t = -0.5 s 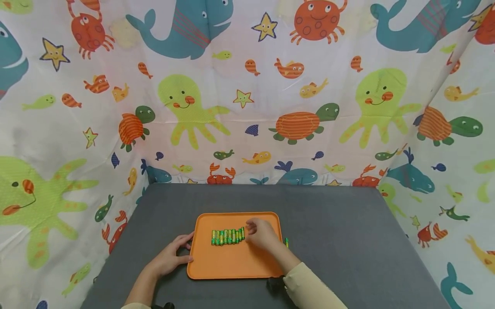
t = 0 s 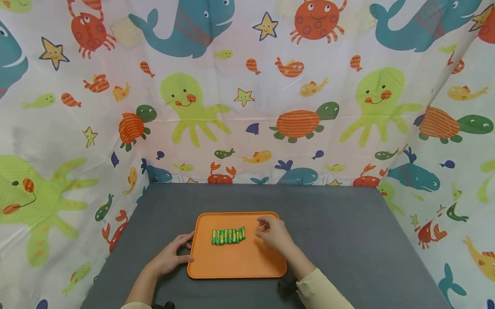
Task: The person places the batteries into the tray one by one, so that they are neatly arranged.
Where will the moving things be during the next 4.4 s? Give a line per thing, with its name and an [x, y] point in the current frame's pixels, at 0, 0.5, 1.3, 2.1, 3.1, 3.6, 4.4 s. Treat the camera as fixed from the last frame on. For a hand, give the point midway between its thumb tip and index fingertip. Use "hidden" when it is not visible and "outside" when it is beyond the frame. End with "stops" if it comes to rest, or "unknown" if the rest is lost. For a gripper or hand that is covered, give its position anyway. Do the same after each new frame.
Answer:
green and yellow battery: [287, 242] [287, 242] [287, 242] [286, 244] [287, 232] [267, 226] [249, 229]
right hand: [258, 225] [275, 226] [286, 233] [288, 238] [287, 233] [268, 227] [250, 229]

